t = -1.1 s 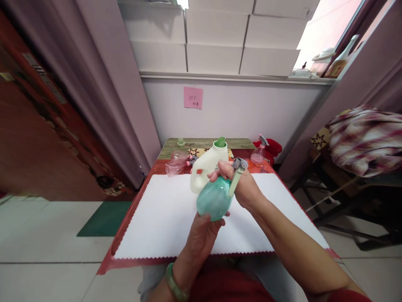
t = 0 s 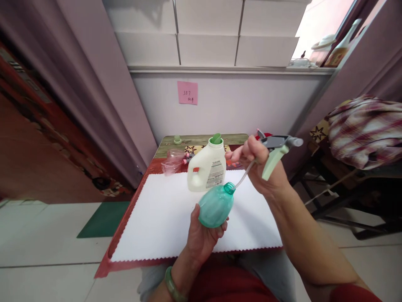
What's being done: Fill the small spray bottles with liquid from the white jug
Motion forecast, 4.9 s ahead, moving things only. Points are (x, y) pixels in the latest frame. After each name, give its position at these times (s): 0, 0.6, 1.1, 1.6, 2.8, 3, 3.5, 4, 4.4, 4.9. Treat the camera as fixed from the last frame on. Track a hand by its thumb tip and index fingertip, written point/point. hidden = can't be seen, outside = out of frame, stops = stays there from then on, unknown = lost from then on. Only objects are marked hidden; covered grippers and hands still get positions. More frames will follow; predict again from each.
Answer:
green translucent spray bottle: (215, 206) (203, 200) (192, 147) (194, 141) (205, 124) (207, 122) (210, 121) (211, 121) (198, 134) (200, 184)
green and grey trigger spray head: (275, 148) (297, 160) (264, 194) (264, 195) (264, 196) (264, 196) (265, 195) (265, 196) (265, 196) (301, 161)
left hand: (199, 201)/(221, 205) (189, 196)/(202, 195) (182, 144)/(186, 143) (187, 131)/(190, 139) (212, 114)/(196, 119) (217, 114)/(200, 115) (220, 117)/(204, 111) (219, 119)/(206, 109) (198, 127)/(187, 127) (189, 186)/(191, 177)
right hand: (250, 134)/(252, 161) (282, 144)/(277, 163) (255, 184)/(254, 195) (254, 185)/(254, 196) (254, 185)/(254, 196) (255, 186)/(255, 196) (255, 186)/(254, 197) (255, 186)/(255, 197) (256, 186)/(255, 197) (287, 147)/(280, 164)

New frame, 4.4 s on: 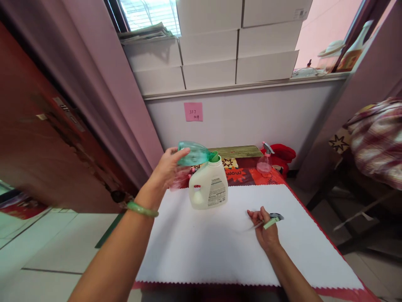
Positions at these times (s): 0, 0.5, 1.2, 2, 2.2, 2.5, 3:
green translucent spray bottle: (194, 154) (198, 203) (201, 212) (207, 217) (205, 219) (206, 225) (208, 224)
green and grey trigger spray head: (273, 219) (305, 182) (269, 162) (243, 181) (240, 184) (248, 197) (243, 194)
left hand: (191, 149)/(185, 148) (185, 206)/(189, 196) (183, 213)/(191, 202) (203, 228)/(200, 209) (208, 231)/(191, 219) (184, 221)/(198, 206) (210, 240)/(199, 232)
right hand: (261, 207)/(262, 219) (286, 167)/(281, 186) (248, 153)/(247, 176) (223, 172)/(220, 192) (224, 173)/(222, 193) (227, 185)/(223, 204) (226, 182)/(224, 202)

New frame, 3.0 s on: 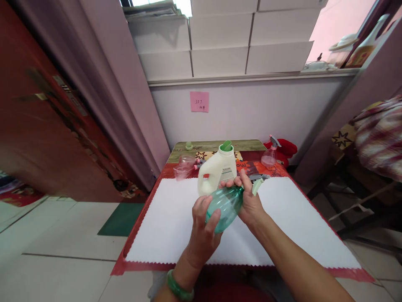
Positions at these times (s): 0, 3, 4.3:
green translucent spray bottle: (223, 209) (183, 180) (183, 180)
green and grey trigger spray head: (256, 182) (200, 177) (200, 177)
pink translucent spray bottle: (268, 158) (240, 215) (229, 221)
pink and grey trigger spray head: (274, 142) hidden (242, 193)
left hand: (225, 223)/(220, 213) (230, 218)/(228, 197) (208, 210)/(239, 223)

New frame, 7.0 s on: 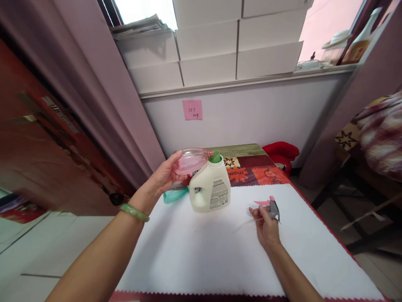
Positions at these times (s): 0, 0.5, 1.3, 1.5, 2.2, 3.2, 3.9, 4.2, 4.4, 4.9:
pink translucent spray bottle: (192, 161) (191, 157) (195, 148) (197, 146) (207, 141) (205, 141) (194, 230) (196, 233) (199, 238) (207, 245)
pink and grey trigger spray head: (271, 207) (272, 208) (272, 208) (272, 208) (272, 208) (272, 208) (289, 199) (298, 200) (280, 200) (237, 214)
left hand: (186, 152)/(195, 155) (189, 147)/(188, 154) (199, 135)/(187, 141) (203, 133)/(190, 138) (218, 133)/(205, 127) (215, 135)/(199, 124) (181, 234)/(190, 231) (182, 233)/(191, 231) (184, 236)/(193, 233) (195, 236)/(206, 233)
right hand: (260, 205)/(262, 213) (261, 206)/(263, 213) (261, 206)/(262, 212) (261, 206)/(262, 213) (261, 206)/(262, 213) (260, 206)/(262, 212) (274, 195)/(274, 205) (276, 193)/(273, 207) (263, 196)/(262, 208) (223, 216)/(215, 222)

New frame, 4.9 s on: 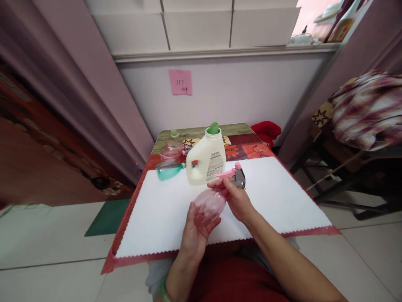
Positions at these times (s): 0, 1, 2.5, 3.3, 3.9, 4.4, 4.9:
pink translucent spray bottle: (209, 205) (224, 202) (222, 195) (221, 202) (218, 209) (211, 215) (178, 198)
pink and grey trigger spray head: (236, 175) (247, 168) (250, 168) (249, 174) (248, 177) (242, 181) (204, 175)
left hand: (196, 200)/(205, 198) (209, 198)/(212, 200) unknown
right hand: (224, 178)/(216, 185) (244, 168)/(227, 178) (242, 168)/(231, 178) (237, 175)/(233, 185) (235, 179)/(233, 191) (227, 183)/(227, 195) (206, 203)/(204, 194)

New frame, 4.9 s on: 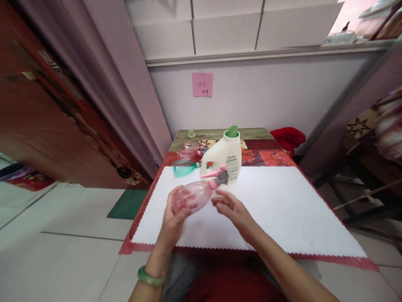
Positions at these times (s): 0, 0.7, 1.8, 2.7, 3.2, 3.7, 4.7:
pink translucent spray bottle: (193, 196) hidden (175, 171) stops
pink and grey trigger spray head: (219, 177) hidden (194, 169) stops
white jug with green spout: (224, 158) (224, 158) (224, 158) (209, 165) (184, 176) (159, 186) (156, 186)
right hand: (219, 205)/(217, 196) (232, 209)/(231, 206) (233, 207)/(231, 206) (255, 180)/(258, 177) (265, 194)/(267, 190) (258, 201)/(263, 188) (268, 180)/(279, 170)

